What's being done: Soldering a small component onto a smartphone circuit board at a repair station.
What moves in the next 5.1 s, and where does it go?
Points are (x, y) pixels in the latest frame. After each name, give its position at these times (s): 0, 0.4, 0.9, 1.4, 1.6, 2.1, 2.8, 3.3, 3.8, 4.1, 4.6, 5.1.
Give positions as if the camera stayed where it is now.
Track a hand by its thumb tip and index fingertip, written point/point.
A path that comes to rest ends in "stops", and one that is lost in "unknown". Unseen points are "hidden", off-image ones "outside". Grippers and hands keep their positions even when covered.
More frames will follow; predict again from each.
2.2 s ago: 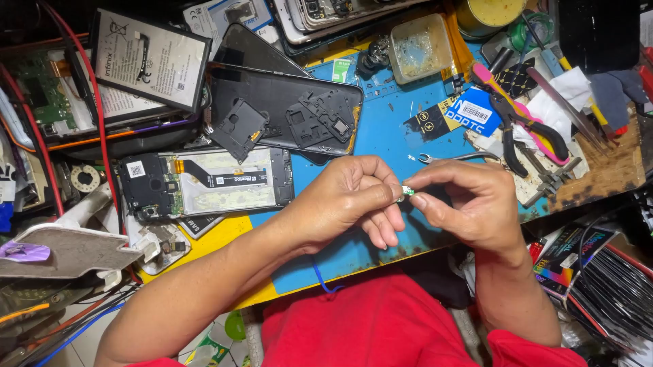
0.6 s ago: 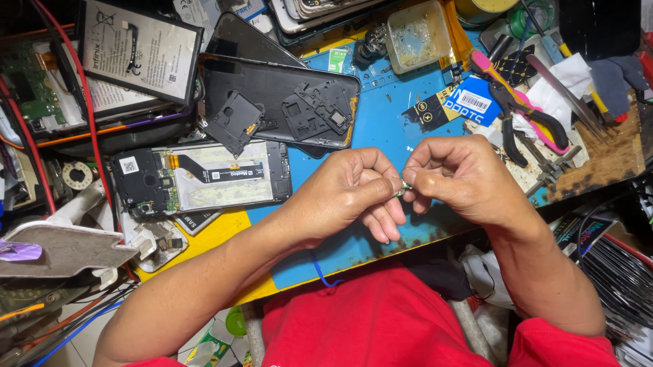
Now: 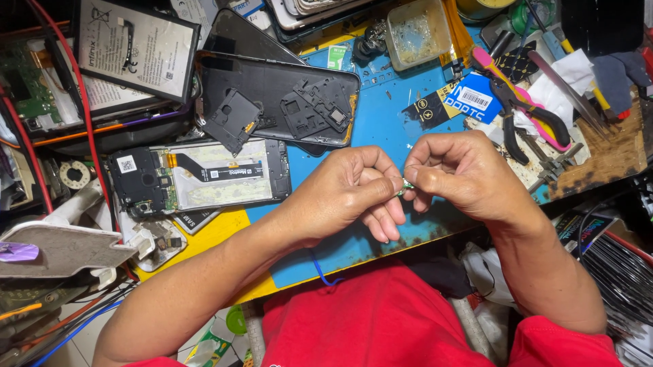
right hand: (407, 176)/(411, 183) (406, 178)/(409, 183) (406, 180)/(407, 183) (415, 176)/(408, 168) (411, 181)/(407, 163) (410, 180)/(409, 168) (417, 175)/(408, 174) (410, 179)/(410, 181) stops

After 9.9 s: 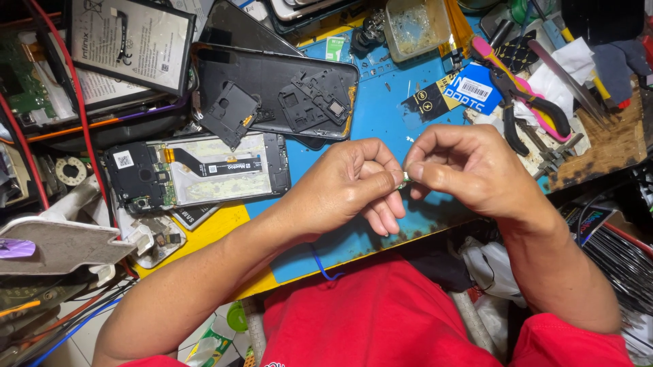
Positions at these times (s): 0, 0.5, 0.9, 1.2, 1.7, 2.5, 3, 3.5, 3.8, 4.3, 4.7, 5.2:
left hand: (399, 182)/(405, 186) (398, 176)/(405, 182) (399, 175)/(404, 179) (399, 174)/(404, 179) (400, 176)/(405, 178) (403, 179)/(413, 181) (407, 187)/(413, 182) (409, 191)/(412, 184) (407, 190)/(408, 184) (407, 189)/(409, 186) (402, 181)/(407, 183) (403, 178)/(405, 182)
right hand: (414, 173)/(409, 169) (412, 185)/(408, 166) (411, 182)/(409, 164) (406, 180)/(408, 162) (412, 184)/(413, 163) (420, 182)/(421, 175) (418, 185)/(422, 179) (419, 183)/(424, 180) (418, 183)/(423, 180) (415, 184)/(419, 181) (423, 187)/(419, 169) (420, 190)/(421, 169)

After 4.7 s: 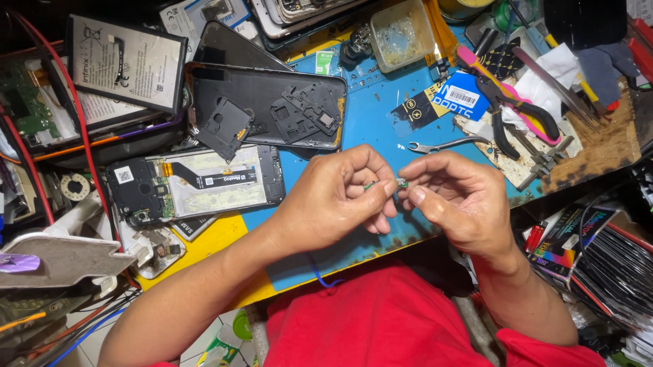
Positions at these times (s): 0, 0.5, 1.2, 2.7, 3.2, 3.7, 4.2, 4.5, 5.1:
right hand: (414, 194)/(409, 176) (411, 196)/(412, 176) (427, 196)/(431, 181) (399, 192)/(407, 188) (407, 192)/(408, 181) (412, 187)/(410, 184) (404, 189)/(403, 187) stops

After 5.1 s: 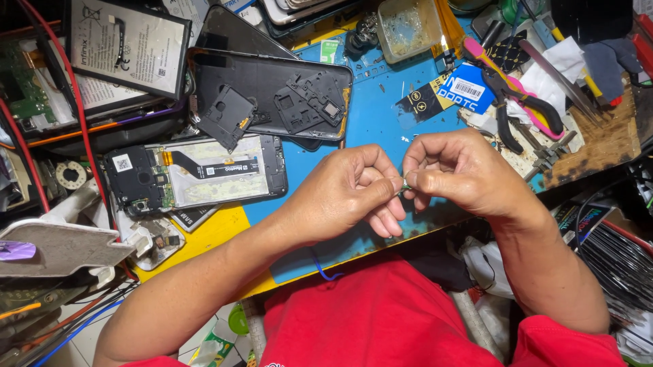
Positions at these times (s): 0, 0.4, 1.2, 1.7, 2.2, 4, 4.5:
small green circuit board: (403, 186) (403, 185) (401, 181) (408, 183) (411, 184) (394, 153) (398, 154)
left hand: (397, 187)/(402, 192) (397, 187)/(402, 192) (394, 183)/(400, 187) (403, 187)/(408, 183) (407, 191)/(411, 183) (386, 153)/(387, 159) (392, 155)/(392, 160)
right hand: (409, 182)/(409, 182) (408, 182)/(407, 181) (416, 176)/(410, 175) (421, 190)/(419, 180) (417, 188)/(424, 186) unknown

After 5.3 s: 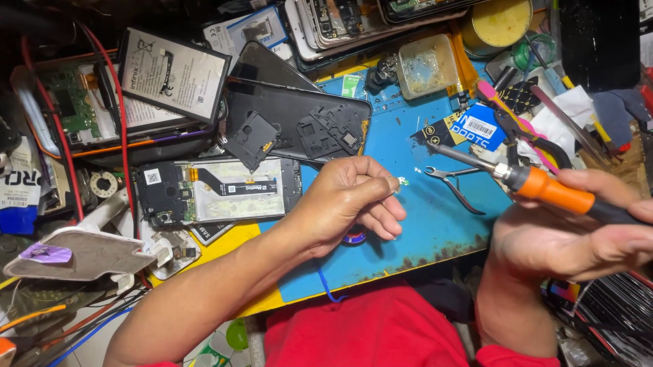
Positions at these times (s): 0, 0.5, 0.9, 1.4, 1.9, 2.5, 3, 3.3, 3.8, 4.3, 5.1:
small green circuit board: (401, 182) (403, 184) (408, 188) (406, 197) (404, 200) (406, 197) (410, 200) (409, 199) (412, 198) (403, 197) (409, 196)
orange and black soldering iron: (546, 190) (536, 182) (535, 174) (496, 154) (491, 154) (491, 155) (484, 153) stops
left hand: (398, 186)/(395, 193) (399, 186)/(398, 194) (402, 191)/(400, 197) (403, 199)/(407, 206) (402, 198)/(408, 206) (403, 200)/(408, 204) (401, 203)/(409, 207) (405, 202)/(410, 206) (403, 202)/(408, 205) (401, 199)/(406, 201) (405, 201)/(409, 200)
right hand: (646, 241)/(628, 205) (624, 229)/(605, 193) (494, 234)/(505, 233) (413, 194)/(418, 193) (412, 196)/(414, 197) (413, 198)/(414, 197) (415, 205)/(419, 195) (417, 204)/(419, 196) (417, 203)/(420, 195) stops

